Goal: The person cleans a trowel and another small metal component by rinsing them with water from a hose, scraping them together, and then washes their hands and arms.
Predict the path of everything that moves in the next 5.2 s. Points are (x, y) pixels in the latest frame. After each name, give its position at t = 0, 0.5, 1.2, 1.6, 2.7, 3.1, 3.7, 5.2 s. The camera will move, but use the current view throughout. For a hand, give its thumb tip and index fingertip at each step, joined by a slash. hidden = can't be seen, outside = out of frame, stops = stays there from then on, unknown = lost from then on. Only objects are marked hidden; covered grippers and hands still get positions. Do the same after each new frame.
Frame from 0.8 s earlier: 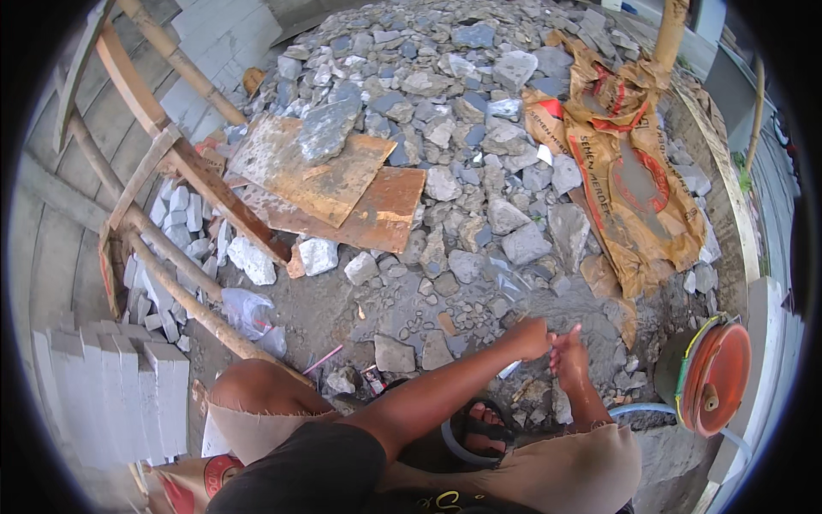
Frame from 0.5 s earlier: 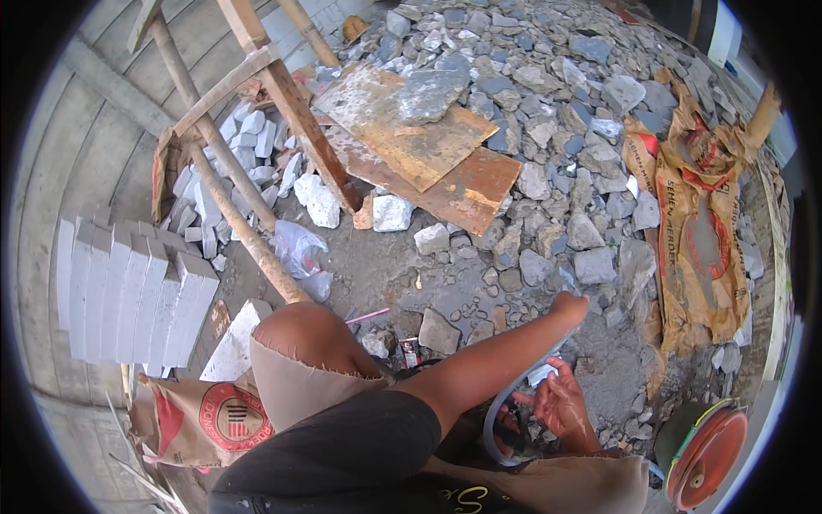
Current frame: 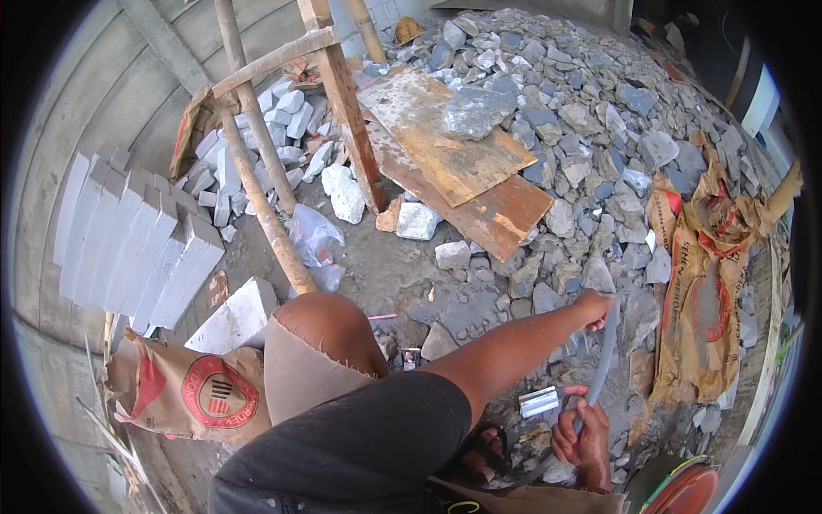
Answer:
translucent blue water hose: (596, 388) (595, 376) (582, 395) (572, 462) stops
left hand: (603, 299)/(598, 311) (553, 234)/(549, 229) (522, 268)/(521, 267) (578, 256)/(572, 255) (641, 292)/(636, 301) (623, 350)/(627, 343) (629, 360)/(647, 359) (637, 509)/(640, 506)
right hand: (582, 396)/(565, 387) (611, 432)/(580, 417) (597, 443)/(566, 431) (555, 364)/(566, 349) (599, 384)/(596, 330) (626, 325)/(616, 321) (625, 328)/(625, 321) (615, 319)/(620, 321)

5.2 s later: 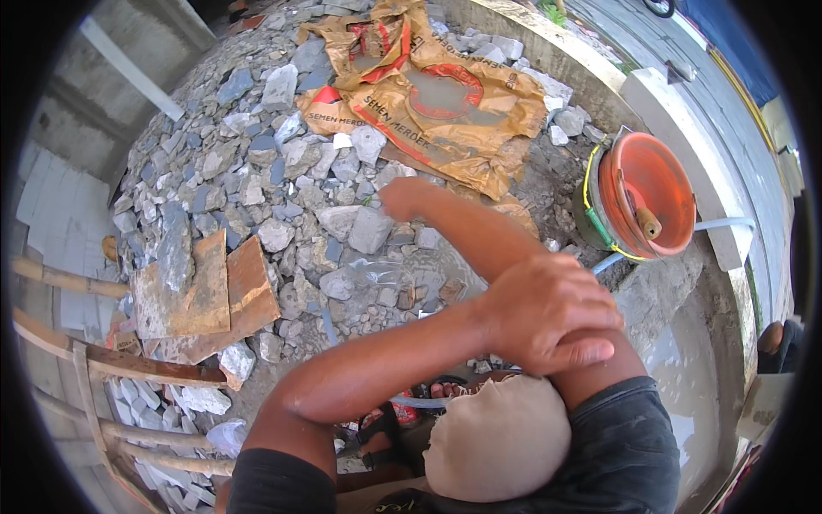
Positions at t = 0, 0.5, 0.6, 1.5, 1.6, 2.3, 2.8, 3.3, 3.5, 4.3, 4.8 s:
translucent blue water hose: (417, 402) (417, 402) (417, 402) (417, 402) (417, 402) (375, 392) (379, 398) (379, 376) (373, 352) (410, 348) (270, 337)
left hand: (585, 302)/(594, 285) (535, 238)/(527, 237) (539, 240)/(530, 236) (421, 201)/(419, 193) (410, 195)/(411, 196) (349, 337)/(330, 318) (382, 346)/(413, 297) (396, 330)/(429, 284) (380, 293)/(384, 257) (321, 260)/(319, 259) (289, 241)/(291, 238)
right hand: (390, 212)/(398, 205) (406, 169)/(414, 172) (410, 186)/(413, 192) (355, 208)/(357, 203) (359, 219)/(361, 211) (405, 252)/(403, 251) (392, 243)/(404, 236) (432, 229)/(448, 217) (425, 236)/(429, 233) (315, 296)/(320, 307) (317, 320)/(316, 322)

